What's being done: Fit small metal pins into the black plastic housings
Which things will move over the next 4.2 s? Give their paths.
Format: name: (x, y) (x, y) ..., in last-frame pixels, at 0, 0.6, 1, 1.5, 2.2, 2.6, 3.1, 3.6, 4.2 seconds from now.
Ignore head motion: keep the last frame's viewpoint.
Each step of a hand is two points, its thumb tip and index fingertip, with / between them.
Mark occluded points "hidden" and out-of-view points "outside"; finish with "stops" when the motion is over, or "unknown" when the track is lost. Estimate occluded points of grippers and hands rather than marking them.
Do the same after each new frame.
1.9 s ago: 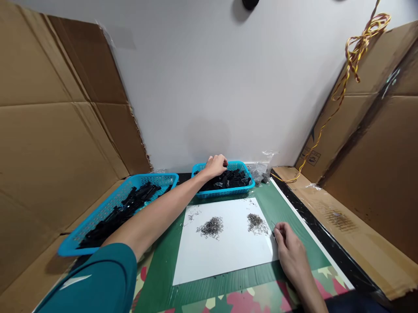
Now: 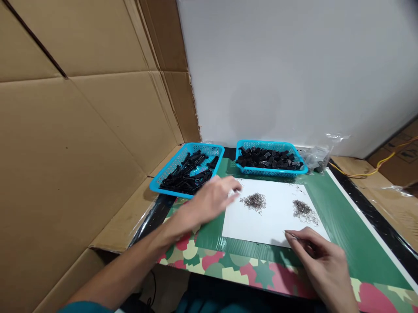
black plastic housing: hidden hidden (193, 141) (267, 221) (276, 216) (279, 230) (276, 230) (280, 226) (278, 227)
thin metal rod tool: hidden hidden hidden (336, 229) (327, 230) hidden hidden hidden hidden
left hand: (237, 196)/(238, 196) (193, 175)/(192, 177) (195, 138)/(191, 141) (275, 228)/(269, 221) (278, 207)/(286, 202) (279, 225)/(284, 223) (282, 241)/(289, 231) (284, 236)/(290, 227) (284, 237)/(288, 234)
right hand: (287, 238)/(287, 242) (302, 239)/(301, 240) (312, 231)/(309, 235) (335, 232)/(332, 231) (320, 230)/(321, 232) (295, 229)/(294, 233) (289, 228)/(288, 232) (293, 226)/(295, 236) (290, 226)/(292, 235)

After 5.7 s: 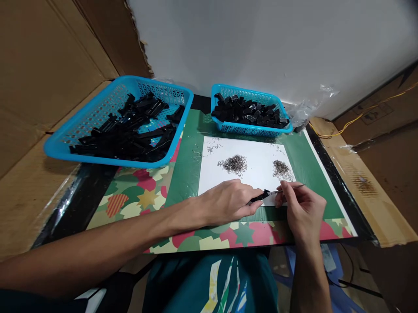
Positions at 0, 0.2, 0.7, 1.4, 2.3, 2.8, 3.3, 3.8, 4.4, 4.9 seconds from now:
black plastic housing: (259, 197) (259, 196) (260, 197) (263, 198) (276, 229) (251, 165) (239, 155) (239, 157) (249, 165) (248, 164)
left hand: (259, 204)/(261, 202) (259, 205)/(259, 202) (259, 207)/(258, 203) (260, 206)/(267, 200) (269, 242)/(280, 240) (251, 182)/(262, 174) (243, 169)/(250, 165) (243, 168)/(249, 165) (255, 179)/(256, 176) (253, 176)/(254, 178)
right hand: (281, 182)/(279, 192) (276, 185)/(276, 192) (271, 187)/(274, 194) (283, 178)/(279, 191) (243, 179)/(242, 182) (260, 175)/(260, 182) (250, 177)/(247, 180) (249, 179)/(245, 179) (258, 172)/(257, 177) (258, 173)/(256, 178)

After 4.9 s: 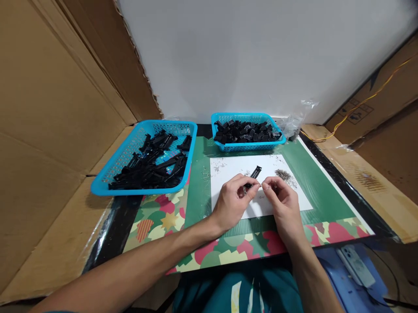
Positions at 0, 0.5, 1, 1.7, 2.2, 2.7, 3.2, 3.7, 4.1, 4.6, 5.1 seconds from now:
black plastic housing: (253, 177) (256, 180) (264, 185) (271, 186) (274, 189) (273, 190) (273, 192) (270, 199) (271, 201) (265, 205) (265, 204)
thin metal rod tool: hidden hidden (286, 205) (297, 225) (297, 228) (295, 225) (293, 222) (295, 219) (298, 194) (282, 188) (279, 191)
left hand: (260, 186)/(261, 187) (263, 189)/(264, 190) (269, 196)/(270, 199) (270, 201)/(270, 177) (272, 204)/(279, 183) (271, 204)/(278, 181) (265, 195)/(272, 183) (269, 205)/(265, 192) (267, 206)/(267, 200) (262, 207)/(262, 209) (263, 209)/(261, 211)
right hand: (263, 183)/(263, 187) (267, 188)/(265, 192) (270, 193)/(270, 197) (273, 205)/(271, 203) (273, 205)/(269, 205) (271, 206)/(270, 210) (270, 204)/(265, 200) (276, 202)/(272, 200) (291, 193)/(277, 185) (272, 190)/(274, 205) (268, 194)/(270, 204)

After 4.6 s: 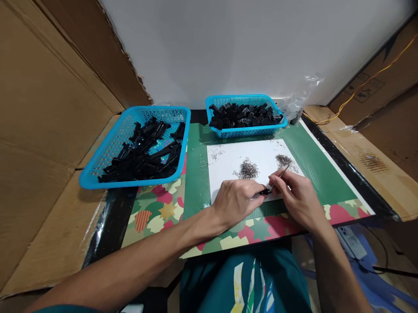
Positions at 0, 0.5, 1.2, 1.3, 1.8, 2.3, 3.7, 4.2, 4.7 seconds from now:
black plastic housing: (264, 191) (264, 190) (268, 183) (267, 181) (262, 181) (269, 173) (264, 173) (262, 175) (264, 181)
thin metal rod tool: (282, 174) (279, 176) hidden hidden hidden (306, 166) hidden hidden hidden
left hand: (261, 194)/(261, 196) (263, 195)/(260, 198) (263, 193)/(262, 188) (263, 190)/(260, 186) (264, 189)/(267, 180) (267, 188)/(276, 184) (266, 175)/(260, 183) (267, 180)/(263, 186) (265, 185)/(269, 181)
right hand: (271, 176)/(274, 191) (268, 180)/(269, 190) (308, 152)/(302, 163) (297, 159)/(298, 167) (284, 171)/(283, 174) (296, 165)/(295, 171) (268, 181)/(266, 181) (269, 185)/(265, 187) (285, 182)/(281, 189)

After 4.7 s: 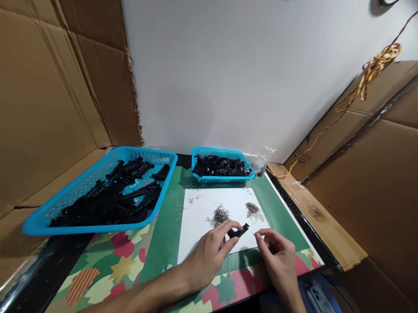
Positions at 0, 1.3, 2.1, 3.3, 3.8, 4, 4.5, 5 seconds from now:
black plastic housing: (238, 231) (242, 240) (239, 222) hidden hidden hidden hidden hidden
left hand: (239, 236)/(243, 231) (246, 242)/(250, 246) (236, 228)/(238, 232) (234, 154)/(232, 150) (230, 156)/(227, 153) (203, 149)/(201, 152) (172, 159)/(166, 161) (238, 158)/(236, 154)
right hand: (255, 233)/(254, 241) (257, 232)/(260, 241) (261, 228)/(258, 229) (255, 230)/(246, 238) (260, 233)/(251, 240) stops

